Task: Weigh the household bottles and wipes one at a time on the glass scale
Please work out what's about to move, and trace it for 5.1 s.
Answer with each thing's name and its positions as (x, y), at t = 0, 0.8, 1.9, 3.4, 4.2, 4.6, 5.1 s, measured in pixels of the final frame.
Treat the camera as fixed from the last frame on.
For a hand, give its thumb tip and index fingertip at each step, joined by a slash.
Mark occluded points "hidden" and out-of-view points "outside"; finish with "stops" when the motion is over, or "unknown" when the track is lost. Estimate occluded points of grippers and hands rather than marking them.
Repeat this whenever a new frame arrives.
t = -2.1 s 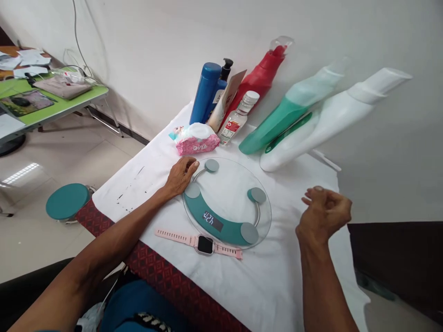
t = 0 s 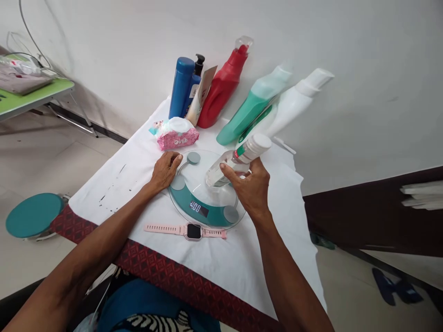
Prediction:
small clear bottle with red label: (234, 163) (234, 165) (234, 165) (299, 130) hidden hidden hidden
white detergent jug with green label: (285, 113) (285, 113) (285, 113) (285, 113) (296, 121) (305, 128) (258, 152)
right hand: (221, 162)/(233, 153) (267, 187)/(257, 189) (234, 177)/(256, 162) (277, 133)/(299, 131) unknown

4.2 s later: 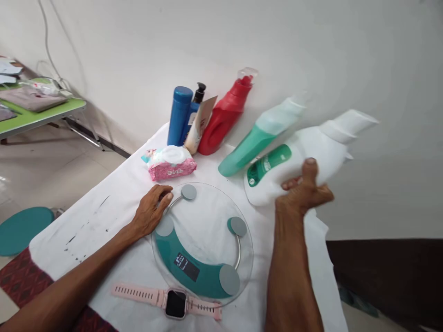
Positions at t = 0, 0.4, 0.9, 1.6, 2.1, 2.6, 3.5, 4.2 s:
white detergent jug with green label: (312, 175) (324, 194) (255, 223) (258, 220) (258, 220) (258, 220) (267, 225) (361, 195)

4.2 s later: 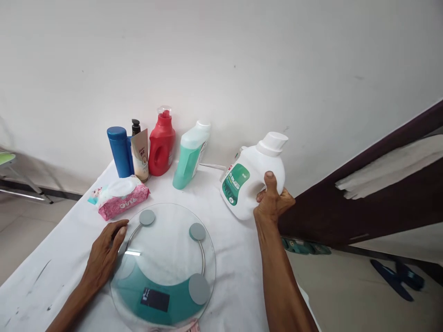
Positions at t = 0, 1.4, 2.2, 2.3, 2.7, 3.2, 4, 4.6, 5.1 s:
white detergent jug with green label: (253, 180) (246, 173) stops
translucent jug of green detergent: (191, 155) (186, 159) (200, 211) (198, 222) (190, 223) (197, 217) (186, 224) (204, 211) (214, 165)
right hand: (267, 172)/(266, 194) (173, 145)/(178, 156) (227, 218)/(220, 246) (222, 243)/(216, 264) (210, 275)/(201, 268) (244, 290)/(231, 288) (191, 262)/(199, 271) (223, 206)/(229, 232) (215, 146)/(217, 156)

